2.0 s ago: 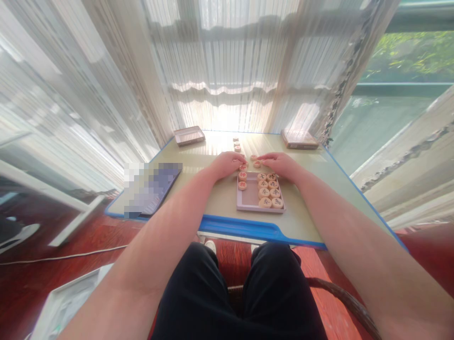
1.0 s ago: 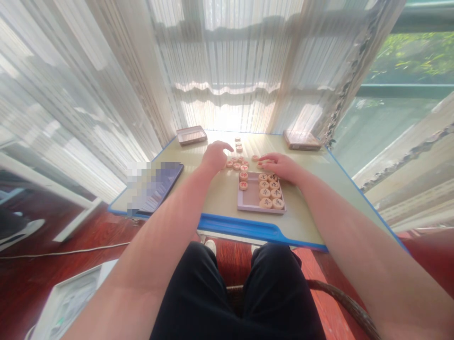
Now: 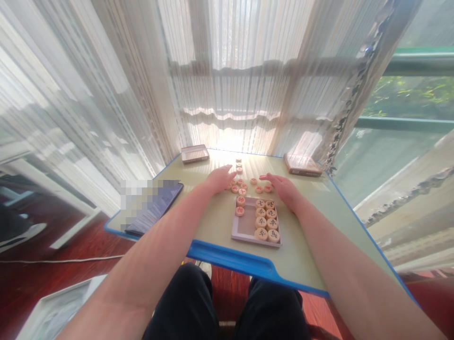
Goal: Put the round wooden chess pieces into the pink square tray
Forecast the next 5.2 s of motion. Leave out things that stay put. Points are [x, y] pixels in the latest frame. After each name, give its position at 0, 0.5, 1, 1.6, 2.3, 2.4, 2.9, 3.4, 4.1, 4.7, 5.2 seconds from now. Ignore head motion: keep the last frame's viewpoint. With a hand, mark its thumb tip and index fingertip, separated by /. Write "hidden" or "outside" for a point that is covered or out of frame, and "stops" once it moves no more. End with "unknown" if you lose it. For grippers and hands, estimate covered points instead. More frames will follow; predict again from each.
small bunch of round wooden chess pieces: [239, 166] [238, 169] [237, 171] [232, 179] hidden hidden hidden hidden hidden hidden hidden
left hand: [235, 173]/[234, 167] [245, 166]/[242, 166] [239, 162]/[241, 167] [222, 181]/[227, 179] [231, 181]/[236, 182] [224, 178]/[232, 179] [221, 187]/[227, 186] [227, 187]/[226, 186] [232, 188]/[244, 194] [228, 182]/[239, 183] [229, 192]/[233, 194]
right hand: [265, 174]/[258, 179] [264, 175]/[259, 182] [262, 178]/[258, 185] [262, 179]/[260, 185] [257, 186]/[250, 184] [257, 187]/[251, 184] [254, 191]/[247, 191] [256, 190]/[257, 192] [264, 188]/[258, 190] [260, 188]/[260, 189] [258, 190]/[259, 190]

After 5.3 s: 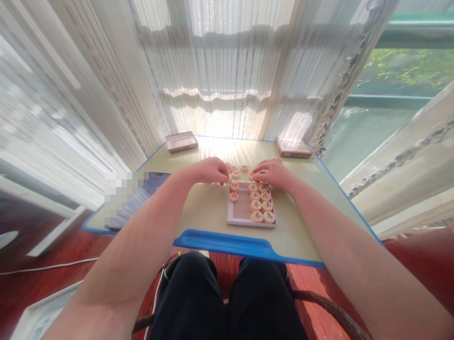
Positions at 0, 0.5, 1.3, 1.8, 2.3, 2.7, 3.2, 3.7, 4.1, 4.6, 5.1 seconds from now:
round wooden chess piece with red character: hidden [225, 168] [244, 168] [242, 176] [233, 193] stops
left hand: [223, 180]/[228, 182] [224, 168]/[224, 172] [248, 170]/[245, 173] [244, 177]/[242, 182] [232, 172]/[224, 178] [231, 171]/[221, 177] [229, 164]/[218, 171] [229, 164]/[218, 171] [225, 172]/[217, 180] [220, 159]/[220, 159] [228, 152]/[230, 162]
right hand: [252, 175]/[253, 177] [251, 175]/[252, 174] [244, 168]/[246, 166] [245, 182]/[240, 177] [235, 197]/[234, 193] [235, 198]/[234, 194] [235, 197]/[235, 194] [235, 196]/[235, 193] [271, 161]/[268, 169] [272, 171]/[272, 165] [254, 168]/[250, 166]

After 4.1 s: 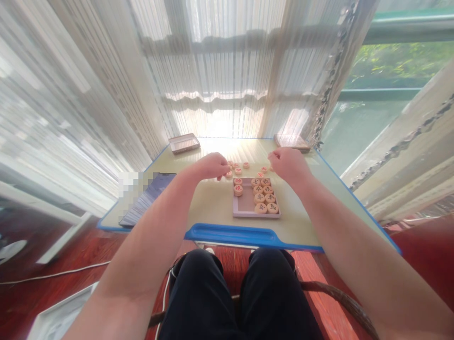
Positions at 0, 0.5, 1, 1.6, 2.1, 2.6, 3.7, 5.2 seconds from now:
round wooden chess piece with red character: [246, 165] [246, 165] [246, 165] [253, 169] [256, 169] [242, 202] [239, 200] [239, 193]
left hand: [228, 168]/[221, 177] [222, 157]/[222, 157] [230, 149]/[232, 159] [230, 153]/[230, 165] [231, 155]/[230, 165] [231, 154]/[227, 167] [234, 156]/[225, 169] [231, 159]/[228, 168]
right hand: [271, 155]/[269, 164] [273, 165]/[272, 161] [255, 164]/[251, 163] [252, 169]/[255, 167] [255, 168]/[256, 166] [244, 205]/[248, 206] [239, 200]/[241, 205] [251, 211]/[238, 175]

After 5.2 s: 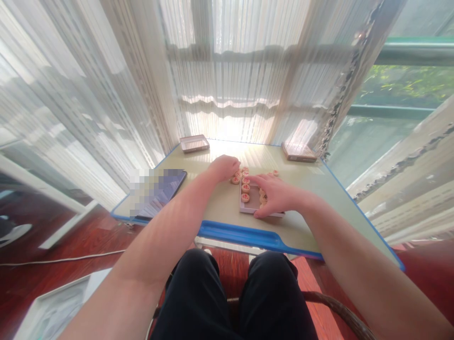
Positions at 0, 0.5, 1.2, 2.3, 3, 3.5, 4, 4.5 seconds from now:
left hand: [239, 163]/[235, 170] [241, 169]/[238, 169] [238, 168]/[237, 166] [226, 171]/[229, 165] [230, 170]/[228, 167] [229, 169]/[230, 167] [228, 168]/[231, 166] [229, 174]/[233, 171]
right hand: [256, 214]/[245, 178] [254, 199]/[250, 170] [278, 172]/[274, 169] [273, 170]/[270, 169] [271, 170]/[270, 169] [269, 171]/[270, 169] [272, 170]/[270, 169] [278, 166]/[271, 166]

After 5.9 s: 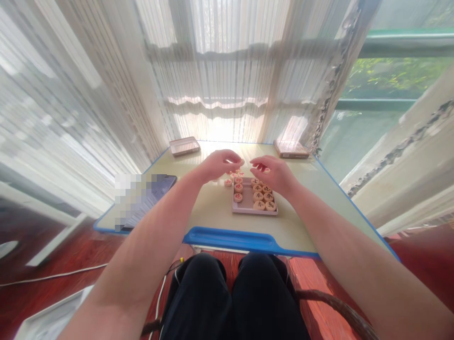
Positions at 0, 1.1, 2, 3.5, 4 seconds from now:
round wooden chess piece with red character: [242, 163] [245, 170] [245, 184] [238, 195] [238, 195]
left hand: [243, 167]/[240, 163] [244, 175]/[245, 172] [233, 175]/[236, 176] [229, 172]/[220, 178] [230, 174]/[221, 181]
right hand: [252, 171]/[250, 165] [248, 173]/[247, 168] [245, 187]/[245, 183] [244, 184]/[244, 183] [268, 171]/[265, 171]

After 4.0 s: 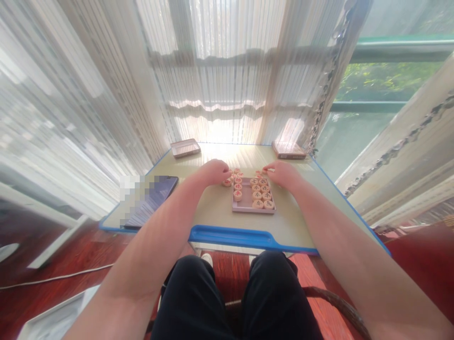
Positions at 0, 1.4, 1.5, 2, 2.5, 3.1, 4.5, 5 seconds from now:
round wooden chess piece with red character: [265, 172] [243, 203] [243, 204] [241, 203] stops
left hand: [230, 174]/[221, 181] [229, 175]/[223, 181] [229, 175]/[223, 181] [229, 174]/[223, 180] [228, 174]/[222, 181] [228, 174]/[222, 181] [235, 170]/[239, 167] [230, 166]/[231, 168]
right hand: [267, 171]/[264, 170] [243, 206]/[244, 207] [245, 205]/[246, 208] [242, 204]/[243, 210] [248, 202]/[241, 207] [247, 205]/[241, 209] [258, 174]/[258, 172] [261, 173]/[259, 172]

